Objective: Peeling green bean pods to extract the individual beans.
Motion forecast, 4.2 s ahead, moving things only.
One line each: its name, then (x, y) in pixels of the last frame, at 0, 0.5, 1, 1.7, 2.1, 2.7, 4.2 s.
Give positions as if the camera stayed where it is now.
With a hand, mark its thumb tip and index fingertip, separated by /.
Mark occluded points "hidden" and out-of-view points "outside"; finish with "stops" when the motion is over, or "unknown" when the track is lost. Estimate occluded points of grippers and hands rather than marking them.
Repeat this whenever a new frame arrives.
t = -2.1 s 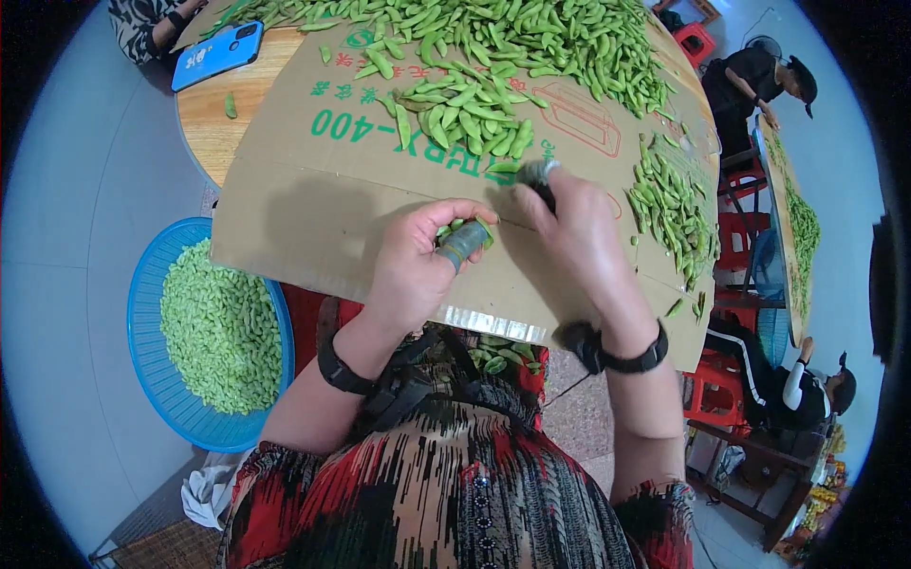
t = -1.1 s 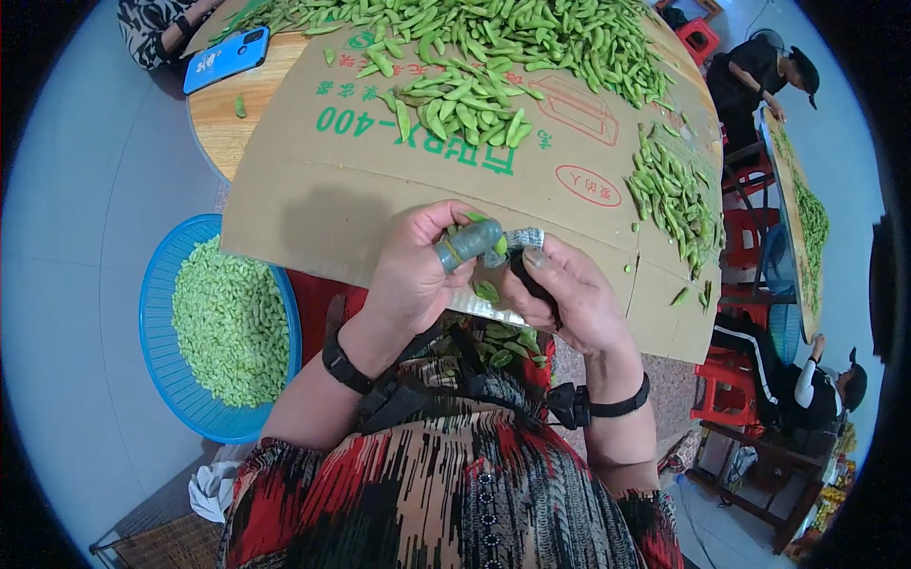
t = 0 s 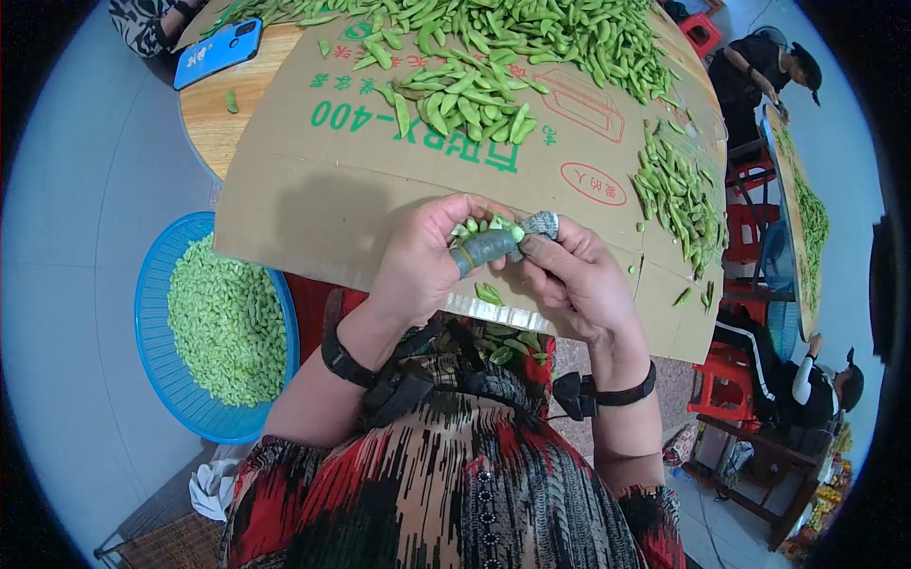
green bean pod: (508, 230) (492, 207) (477, 185) hidden hidden hidden hidden
green bean pod: hidden hidden hidden (507, 143) (513, 165) (522, 203) (507, 227)
handful of shelled beans: (470, 228) (462, 220) (454, 212) (446, 211) (451, 210) (458, 209) hidden
left hand: (504, 244)/(510, 221) (479, 201)/(496, 187) (487, 211)/(496, 180) (474, 221)/(487, 186) (495, 219)/(510, 194) (500, 208)/(500, 199) (492, 218)/(506, 196)
right hand: (527, 243)/(520, 255) (492, 242)/(511, 244) (504, 207)/(510, 212) (537, 159)/(553, 156) (528, 212)/(529, 212) (518, 228)/(507, 236) (539, 223)/(528, 235)

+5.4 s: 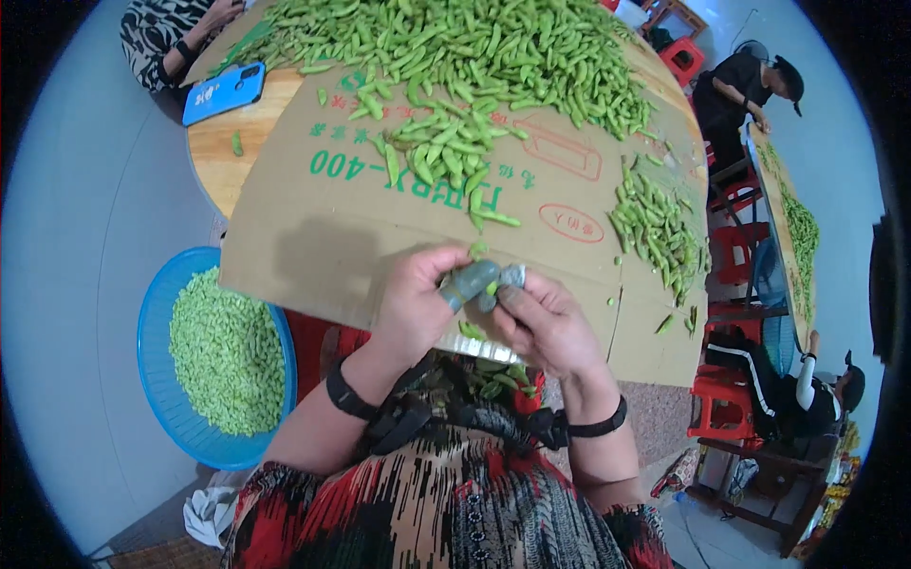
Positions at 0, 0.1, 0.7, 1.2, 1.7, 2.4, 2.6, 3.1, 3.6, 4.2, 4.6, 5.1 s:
green bean pod: (491, 286) (488, 296) (487, 278) (469, 335) (449, 395) hidden hidden hidden hidden hidden hidden hidden
green bean pod: (500, 218) (500, 218) (500, 218) (500, 218) (497, 219) (479, 266) (486, 285) (482, 249) (486, 265) (492, 255) (496, 247) hidden
green bean pod: hidden hidden hidden hidden (474, 208) (474, 208) (474, 208) (474, 208) (474, 208) (474, 208) (474, 208) (450, 203)
handful of shelled beans: hidden hidden hidden hidden (439, 271) (436, 264) (441, 264) (454, 262) (459, 282) (448, 268) (440, 259) (406, 244)
left hand: (482, 277)/(491, 277) (483, 283)/(491, 292) (484, 281)/(500, 255) (487, 290)/(492, 272) (442, 253)/(457, 228) (475, 264)/(475, 256) (476, 274)/(483, 268) (492, 264)/(491, 236) (482, 277)/(492, 233) (480, 287)/(495, 262) (460, 267)/(463, 249) (429, 247)/(438, 220)
right hand: (507, 288)/(489, 303) (506, 295)/(484, 298) (508, 276)/(498, 263) (515, 262)/(520, 267) (519, 231)/(531, 216) (505, 287)/(499, 309) (505, 294)/(502, 315) (507, 265)/(493, 275) (505, 252)/(497, 265) (509, 255)/(507, 265) (535, 224)/(530, 237) (473, 217)/(484, 213)

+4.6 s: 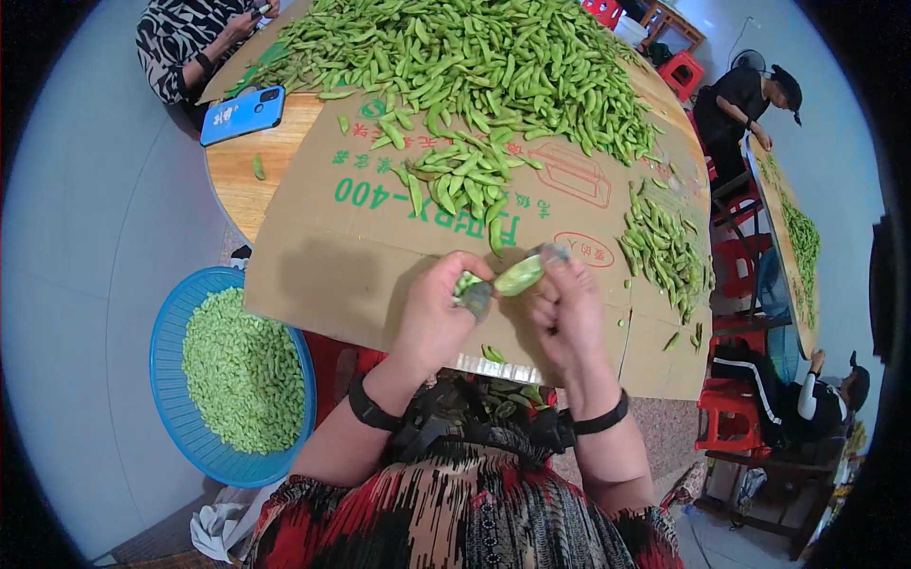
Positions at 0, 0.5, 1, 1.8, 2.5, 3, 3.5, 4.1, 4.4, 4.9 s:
green bean pod: (495, 235) (473, 233) (493, 301) (493, 309) (500, 294) (517, 324) hidden hidden hidden hidden
handful of shelled beans: (464, 286) (433, 273) (454, 288) (458, 290) (460, 291) (456, 297) (424, 282) hidden hidden hidden
green bean pod: hidden hidden hidden hidden hidden hidden hidden (487, 215) (488, 256) (496, 283)
left hand: (483, 294)/(486, 277) (456, 275)/(463, 250) (482, 291)/(490, 273) (489, 309)/(493, 305) (490, 297)/(501, 265) (478, 301)/(489, 258) (401, 237)/(453, 246) (201, 323)/(196, 304) (423, 293)/(429, 268) (489, 286)/(492, 277)
right hand: (554, 254)/(549, 266) (495, 247)/(504, 242) (504, 302)/(502, 317) (513, 316)/(501, 323) (522, 301)/(520, 325) (527, 308)/(521, 310) (511, 216)/(523, 204) (506, 231)/(520, 222) (507, 271)/(502, 271) (522, 301)/(509, 314)

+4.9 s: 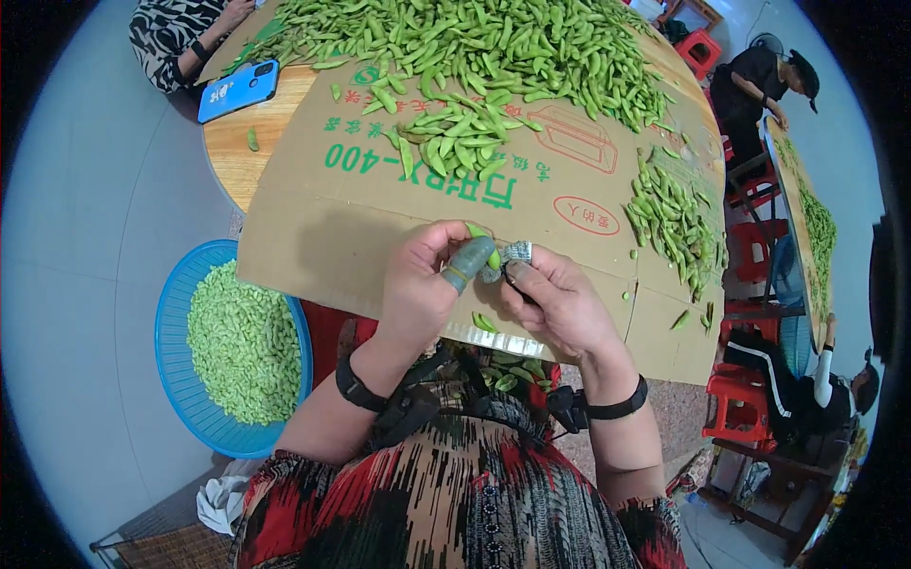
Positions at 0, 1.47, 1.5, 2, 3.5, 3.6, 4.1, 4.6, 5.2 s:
green bean pod: hidden hidden hidden (512, 218) (465, 245) (468, 265) (494, 311) stops
green bean pod: hidden hidden hidden hidden hidden hidden (504, 267) (482, 254) (483, 248)
left hand: (479, 250)/(482, 240) (462, 248)/(478, 224) (462, 249)/(479, 224) (495, 284)/(505, 253) (457, 258)/(479, 236) (463, 265)/(489, 248) (497, 289)/(515, 247) (478, 254)/(488, 238) (494, 265)/(486, 258)
right hand: (514, 266)/(499, 280) (496, 180)/(520, 187) (495, 176)/(520, 180) (527, 228)/(531, 233) (471, 162)/(488, 156) (474, 168)/(489, 156) (524, 254)/(522, 258) (512, 276)/(493, 291) (503, 273)/(495, 276)

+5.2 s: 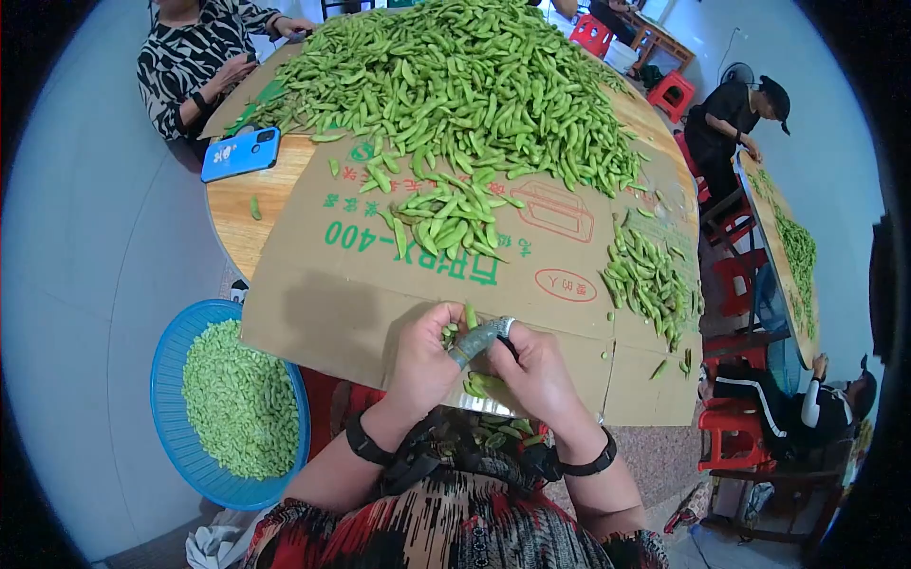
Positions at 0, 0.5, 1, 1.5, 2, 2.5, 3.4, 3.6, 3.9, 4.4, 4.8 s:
green bean pod: (471, 321) (480, 316) (484, 382) (476, 331) (466, 365) (501, 399) stops
green bean pod: hidden hidden hidden hidden hidden (474, 324) (462, 316) (459, 311) (456, 313) (486, 354) (454, 419)
green bean pod: hidden hidden hidden hidden hidden hidden hidden hidden hidden (498, 301) (477, 339)
handful of shelled beans: (450, 334) (453, 334) (443, 337) (432, 340) (436, 341) (440, 342) (440, 331) (433, 321) (435, 329) (439, 343) hidden
left hand: (481, 335)/(474, 330) (478, 329)/(484, 297) (480, 367)/(486, 353) (471, 356)/(463, 328) (442, 361)/(462, 346) (465, 340)/(471, 326) (470, 332)/(468, 317) (458, 330)/(464, 310) (444, 326)/(460, 302) (460, 350)/(480, 324) (460, 336)/(468, 319)
right hand: (490, 342)/(483, 345) (509, 321)/(507, 316) (499, 340)/(499, 344) (494, 310)/(492, 318) (499, 277)/(516, 281) (502, 324)/(504, 336) (482, 335)/(477, 348) (480, 322)/(481, 339) (476, 248)/(501, 257) (514, 302)/(507, 311) (494, 342)/(487, 358)

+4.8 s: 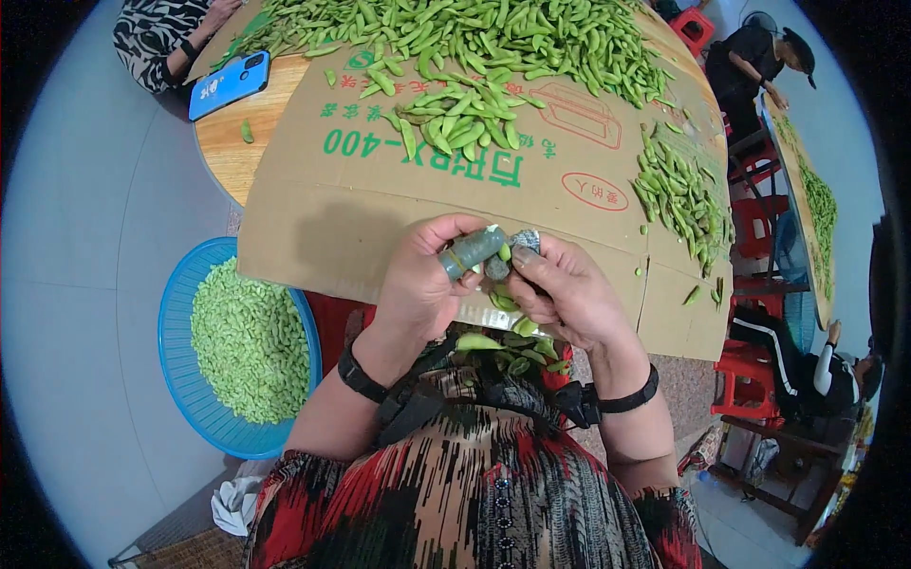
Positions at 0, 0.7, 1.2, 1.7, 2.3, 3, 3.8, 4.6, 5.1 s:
green bean pod: (503, 246) (497, 255) (497, 222) (501, 236) (507, 247) (500, 243) hidden hidden hidden
handful of shelled beans: hidden hidden hidden (458, 229) (459, 236) (465, 246) hidden hidden hidden
left hand: (483, 243)/(492, 224) (482, 240)/(494, 225) (483, 231)/(496, 213) (488, 229)/(490, 212) (491, 241)/(498, 224) (505, 255)/(499, 233) (511, 276)/(526, 259) (501, 240)/(505, 222) (487, 237)/(498, 228)
right hand: (523, 250)/(515, 269) (520, 255)/(507, 272) (527, 235)/(522, 246) (510, 253)/(512, 229) (528, 251)/(513, 266) (517, 257)/(511, 259) (518, 150)/(536, 144) (523, 257)/(523, 248) (521, 252)/(513, 266)

